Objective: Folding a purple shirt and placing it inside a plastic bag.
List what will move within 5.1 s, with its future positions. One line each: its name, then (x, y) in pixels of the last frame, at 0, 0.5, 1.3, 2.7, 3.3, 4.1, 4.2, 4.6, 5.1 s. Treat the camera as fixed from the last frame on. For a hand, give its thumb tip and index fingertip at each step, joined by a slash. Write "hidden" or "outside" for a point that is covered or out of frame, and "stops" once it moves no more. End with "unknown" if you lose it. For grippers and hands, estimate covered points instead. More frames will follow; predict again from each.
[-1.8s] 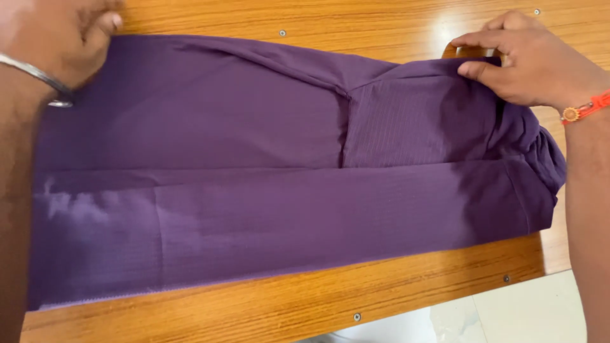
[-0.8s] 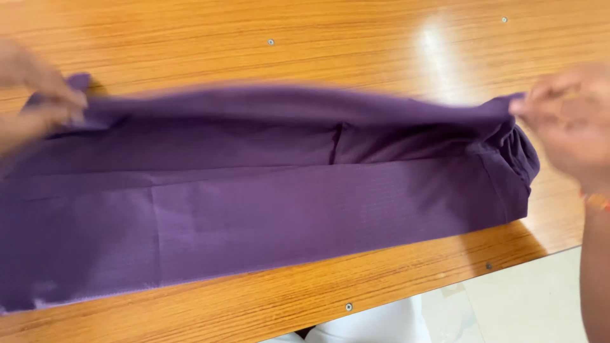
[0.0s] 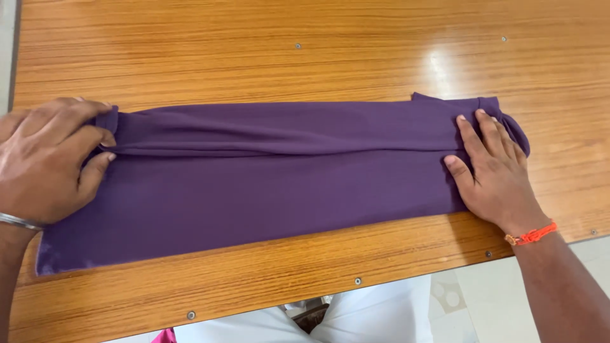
purple shirt: (286, 170) (283, 170) (287, 181) (328, 147) (333, 147) (330, 164) (330, 166) (334, 222) (339, 227)
left hand: (107, 150)/(105, 140) (105, 187)/(80, 165) (182, 311)/(134, 278) (160, 297)/(160, 289) (270, 320)/(263, 301) outside/(299, 324) outside/(297, 331) outside outside/(322, 338)
right hand: (448, 158)/(462, 118) (447, 157)/(460, 118) (359, 114)/(385, 75) (294, 7)/outside (439, 275)/(434, 246) (423, 304)/(416, 302) (424, 309)/(417, 307) outside (501, 324)/(485, 303)

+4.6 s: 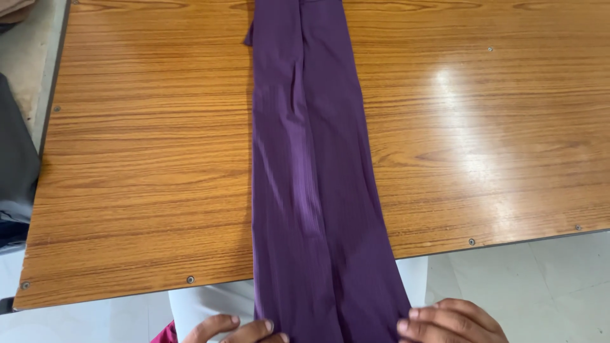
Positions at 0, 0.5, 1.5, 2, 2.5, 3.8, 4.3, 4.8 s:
purple shirt: (315, 167) (314, 159) (314, 104) (310, 106) (310, 108) (316, 98) (315, 104) (316, 161)
left hand: (272, 330)/(280, 324) (274, 242)/(290, 228) (255, 89)/(253, 81) (264, 100)/(253, 74) (267, 100)/(258, 80) (315, 129)/(302, 73) (311, 152)/(300, 98) (303, 275)/(298, 198)
right hand: (402, 331)/(405, 334) (441, 237)/(427, 217) (359, 88)/(357, 76) (310, 106)/(324, 66) (319, 87)/(321, 62) (319, 107)/(334, 54) (309, 137)/(313, 94) (349, 246)/(345, 180)

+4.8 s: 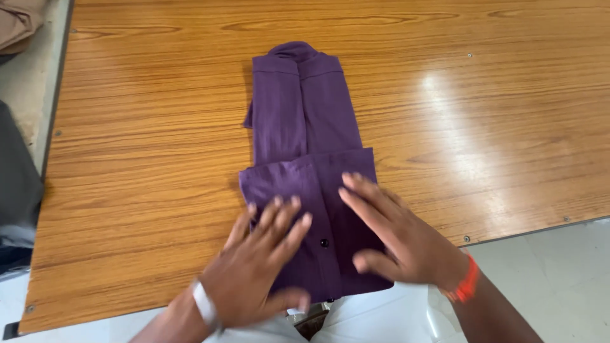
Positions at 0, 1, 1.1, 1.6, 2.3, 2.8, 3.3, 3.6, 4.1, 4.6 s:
purple shirt: (313, 176) (333, 191) (324, 172) (321, 171) (325, 181) (322, 161) (360, 153) (357, 118) (324, 135) (319, 141)
left hand: (307, 293)/(297, 215) (273, 151)/(278, 142) (269, 117)/(245, 95) (307, 182)/(297, 132) (294, 171)/(290, 137) (239, 123)/(247, 107) (241, 118)/(244, 109) (241, 116)/(242, 109) (269, 154)/(264, 120) (313, 184)/(292, 171)
right hand: (351, 261)/(342, 194) (410, 128)/(401, 113) (377, 112)/(381, 83) (333, 158)/(336, 118) (341, 251)/(319, 200) (358, 159)/(341, 89) (379, 106)/(377, 100) (409, 123)/(422, 109) (374, 215)/(389, 175) (352, 209)/(363, 174)

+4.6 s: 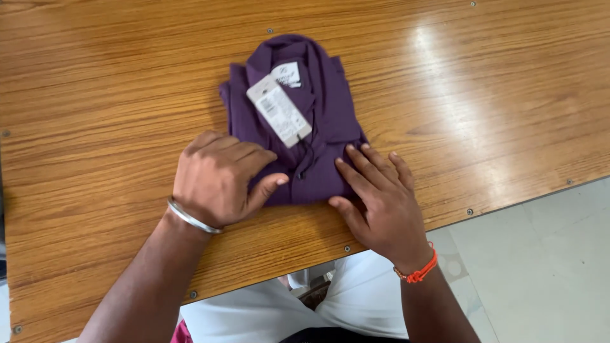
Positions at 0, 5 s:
purple shirt: (294, 126) (297, 170)
left hand: (288, 175)/(266, 160) (317, 225)/(296, 204)

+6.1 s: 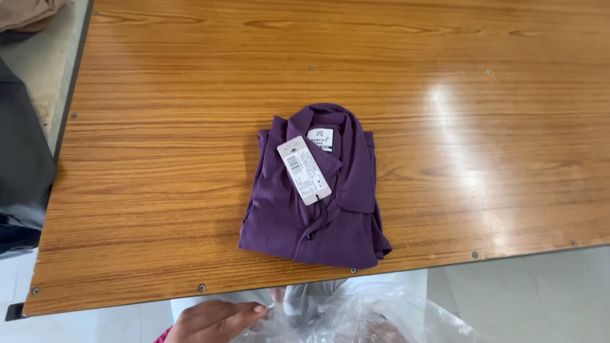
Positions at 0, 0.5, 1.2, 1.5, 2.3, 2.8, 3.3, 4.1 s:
purple shirt: (315, 191) (315, 191) (315, 191) (315, 191) (353, 182) (456, 188) (453, 180) (453, 180)
clear plastic bag: (353, 319) (247, 295) (206, 181) (236, 192) (211, 176) (208, 186) (227, 184) (217, 189)
left hand: (237, 328)/(245, 302) (155, 312)/(176, 300) (71, 275)/(88, 256) (256, 292)/(229, 235) (224, 237)/(239, 213) (228, 255)/(232, 229) (222, 269)/(185, 223) (244, 260)/(200, 222)

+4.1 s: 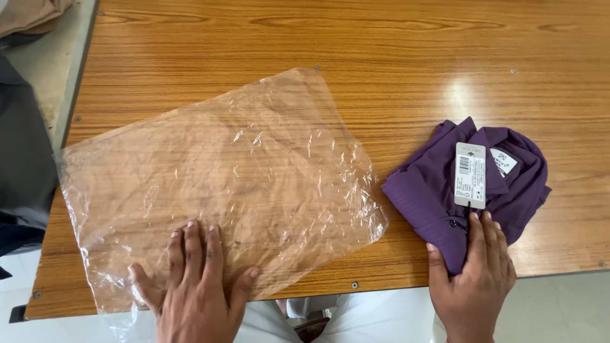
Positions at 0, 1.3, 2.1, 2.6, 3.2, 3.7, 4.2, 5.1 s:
clear plastic bag: (219, 195) (217, 198) (232, 202) (235, 203) (235, 207) (237, 208) (243, 209) (250, 198)
left hand: (247, 269)/(202, 229) (303, 271)/(279, 222) (310, 284)/(292, 232) (302, 274)/(297, 237) (285, 276)/(291, 241) (271, 278)/(284, 241) (305, 290)/(304, 247) (367, 275)/(364, 237)

